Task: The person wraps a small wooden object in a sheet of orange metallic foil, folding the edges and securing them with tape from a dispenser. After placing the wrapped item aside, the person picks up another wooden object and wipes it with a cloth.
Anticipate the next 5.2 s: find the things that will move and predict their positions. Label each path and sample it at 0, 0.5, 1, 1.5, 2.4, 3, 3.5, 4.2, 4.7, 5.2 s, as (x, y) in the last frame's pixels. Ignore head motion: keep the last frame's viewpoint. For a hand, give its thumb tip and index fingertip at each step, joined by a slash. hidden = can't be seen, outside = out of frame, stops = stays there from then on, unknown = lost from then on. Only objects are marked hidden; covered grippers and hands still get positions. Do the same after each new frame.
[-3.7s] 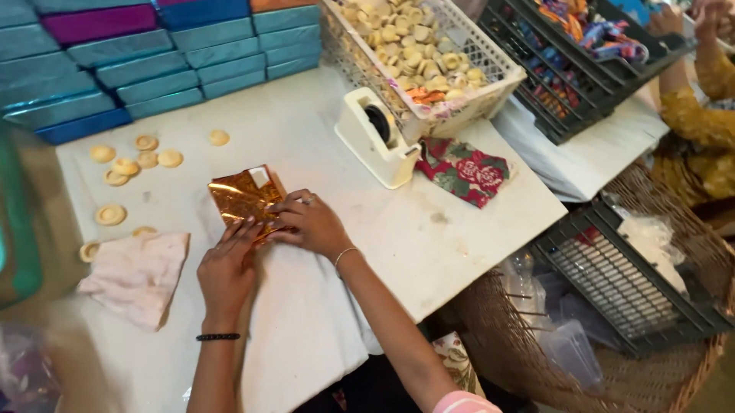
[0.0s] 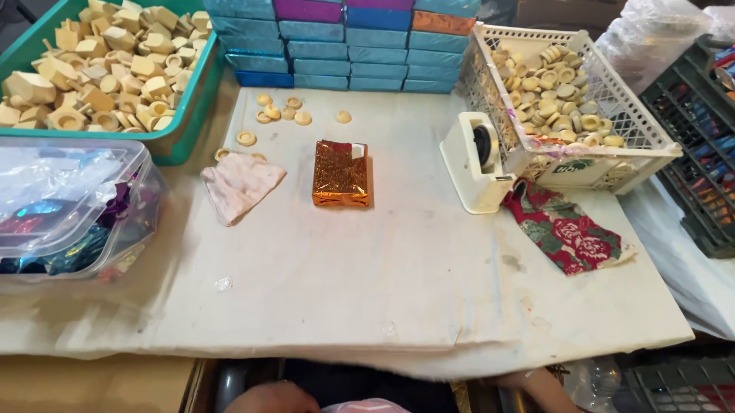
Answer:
orange foil-wrapped box: (341, 174) (341, 174) (343, 188) (362, 184) (373, 191) (363, 199) (360, 196) (362, 201) (364, 192) (399, 142)
left hand: outside/(309, 409) (327, 241)/(324, 210) (344, 224)/(330, 177) (361, 228)/(334, 167) (336, 209)/(336, 176) (333, 203)/(329, 181) (330, 203)/(324, 183) (354, 234)/(349, 200) (349, 218)/(347, 189) (391, 160)/(389, 140)

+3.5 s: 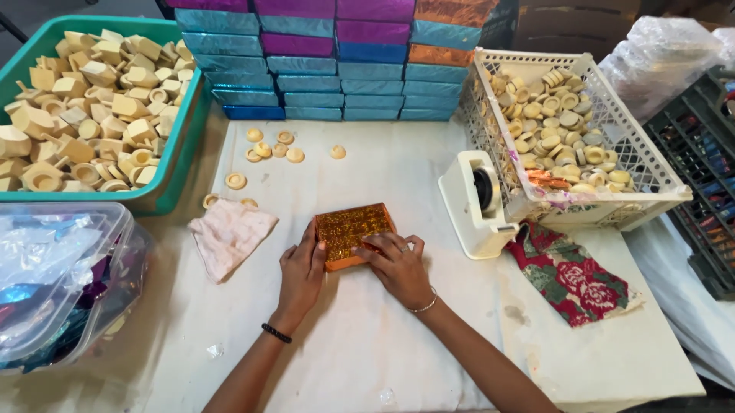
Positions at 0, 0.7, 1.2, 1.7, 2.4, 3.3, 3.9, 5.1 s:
orange foil-wrapped box: (355, 235) (357, 241) (359, 229) (396, 169) (428, 139) (434, 135) stops
left hand: (323, 246)/(316, 221) (350, 276)/(343, 240) (344, 257)/(340, 227) (387, 190)/(385, 168) (419, 160)/(416, 137) (324, 154)/(324, 149) (181, 145)/(128, 130) (191, 130)/(156, 103)
right hand: (368, 266)/(357, 252) (365, 278)/(362, 265) (365, 280)/(364, 273) (361, 283)/(358, 279) (366, 274)/(360, 272) (369, 273)/(367, 271) (373, 275)/(370, 273) unknown

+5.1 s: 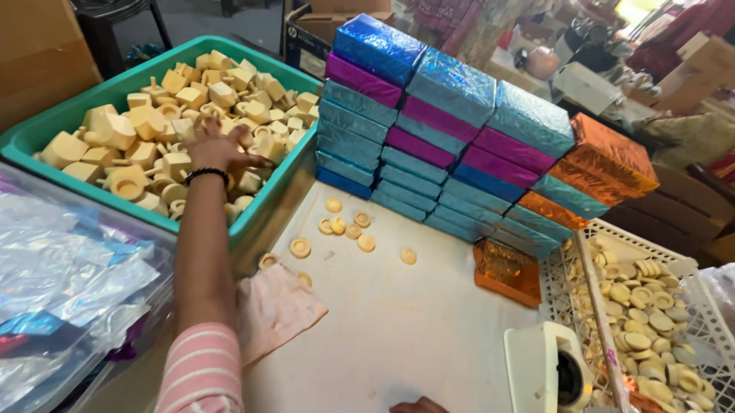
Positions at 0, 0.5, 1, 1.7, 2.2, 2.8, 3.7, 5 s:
pale pink cloth: (276, 310) (276, 310) (276, 310) (276, 310) (276, 310) (276, 310) (278, 312) (434, 349)
wooden spinning top: hidden hidden hidden hidden (265, 114) (421, 322) (426, 362) (419, 346)
wooden spinning top: hidden hidden hidden hidden hidden hidden (386, 362) (373, 333)
left hand: (269, 169)/(249, 131) (261, 137)/(253, 126) (257, 144)/(256, 116) (269, 125)/(263, 110) (263, 130)/(248, 111) (403, 329)/(402, 309) (312, 323)/(309, 317) (369, 355)/(381, 315)

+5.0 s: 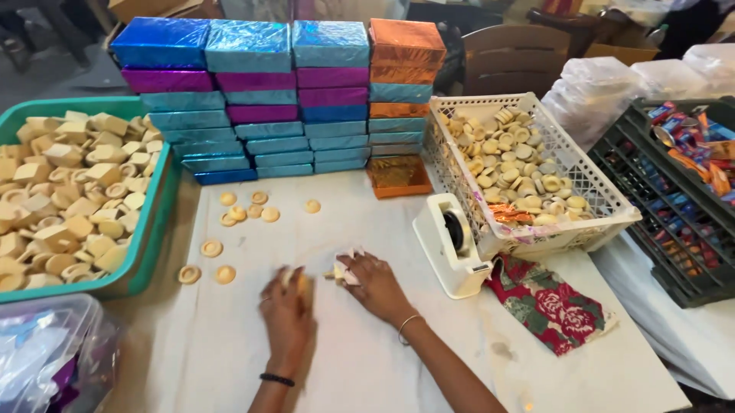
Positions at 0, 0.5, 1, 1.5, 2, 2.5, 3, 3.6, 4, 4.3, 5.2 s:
pale pink cloth: (351, 268) (343, 285) (348, 284) (331, 274) (331, 284) (345, 290) (379, 263) (363, 300) (335, 284) (328, 282) (323, 286)
wooden spinning top: (341, 273) (331, 296) (334, 294) hidden hidden hidden (338, 277) (351, 291) (335, 295) (326, 296) (383, 228)
wooden spinning top: (299, 283) (245, 301) (245, 301) (245, 301) (245, 301) (245, 301) (245, 301) (245, 301) (245, 301) (245, 301) (319, 298)
left hand: (307, 303)/(300, 266) (325, 305)/(319, 283) (328, 304)/(326, 295) (316, 301)/(318, 299) (325, 307)/(328, 299) (338, 310)/(342, 306) (331, 294)/(333, 297) (336, 307)/(341, 299) (322, 299)/(319, 292) (306, 292)/(305, 283) (335, 309)/(321, 282)
right hand: (344, 287)/(340, 257) (358, 303)/(331, 279) (359, 304)/(338, 278) (335, 306)/(319, 288) (329, 304)/(321, 285) (345, 281)/(347, 291) (385, 257)/(374, 259) (356, 270)/(347, 280) (338, 307)/(327, 282) (334, 307)/(321, 279) (333, 312)/(321, 284)

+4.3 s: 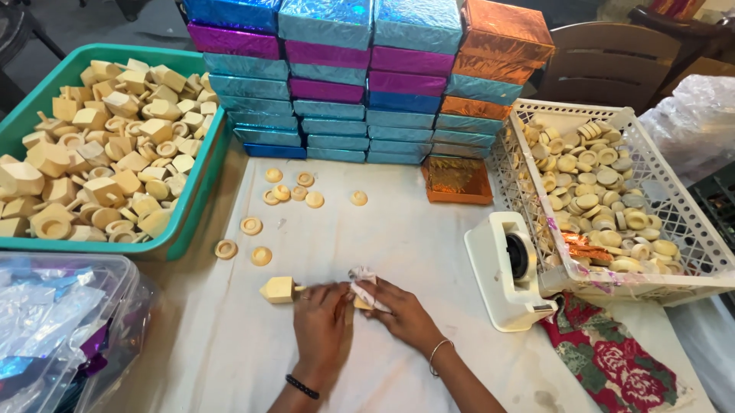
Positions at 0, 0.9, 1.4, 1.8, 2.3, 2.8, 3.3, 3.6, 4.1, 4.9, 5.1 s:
pale pink cloth: (366, 287) (360, 290) (367, 288) (386, 273) (363, 294) (378, 297) (387, 295) (390, 294) (369, 291) (379, 303) (381, 307)
wooden spinning top: (363, 302) (434, 241) stops
wooden spinning top: (278, 289) (354, 303) (357, 298) (342, 287) (354, 307) (369, 306) (384, 305) (374, 299) (376, 306) (380, 318) (380, 317)
left hand: (344, 296)/(344, 285) (369, 316)/(359, 285) (367, 309)/(351, 281) (348, 294)/(342, 269) (368, 323)/(371, 296) (373, 320)/(356, 269) (357, 322)/(376, 283) (355, 308)/(360, 280) (357, 306)/(358, 298) (363, 312)/(365, 309) (363, 313)/(367, 310)
right hand: (369, 314)/(360, 282) (366, 319)/(359, 287) (381, 307)/(364, 295) (395, 290)/(388, 272) (368, 320)/(353, 304) (375, 305)/(369, 292) (390, 282)/(386, 275) (395, 280)/(391, 262) (371, 312)/(359, 288) (363, 324)/(369, 295) (363, 323)/(374, 298)

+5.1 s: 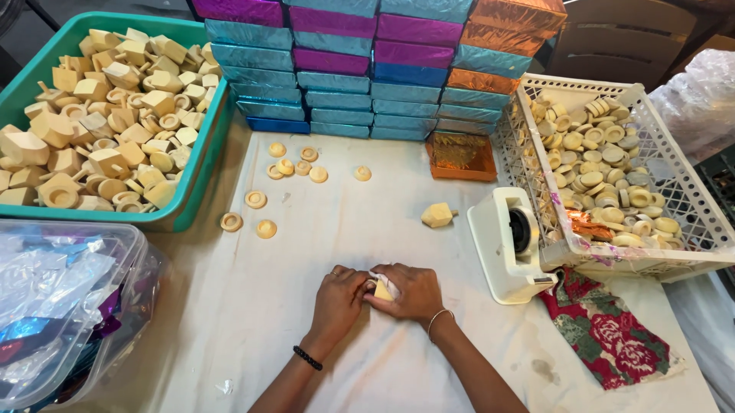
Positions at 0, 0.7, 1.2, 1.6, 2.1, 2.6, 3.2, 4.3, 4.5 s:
pale pink cloth: (384, 281) (430, 267) (397, 252) (372, 266) (380, 261) (375, 261) (384, 265) (395, 266) (396, 267)
wooden spinning top: (382, 290) (389, 283) (387, 277) hidden hidden hidden (379, 279) (377, 280) (371, 275)
left hand: (366, 287)/(370, 284) (367, 287)/(369, 282) (369, 288)/(370, 286) (370, 290)/(367, 290) (372, 289)/(371, 286) (368, 286)/(366, 278) (376, 285)/(369, 266) (373, 282)/(376, 266) (360, 272)/(372, 270)
right hand: (366, 296)/(377, 272) (427, 275)/(421, 274) (398, 264)/(391, 246) (374, 289)/(366, 267) (381, 278)/(376, 263) (372, 286)/(366, 264) (392, 287)/(380, 253) (390, 270)/(392, 248) (389, 272)/(394, 261)

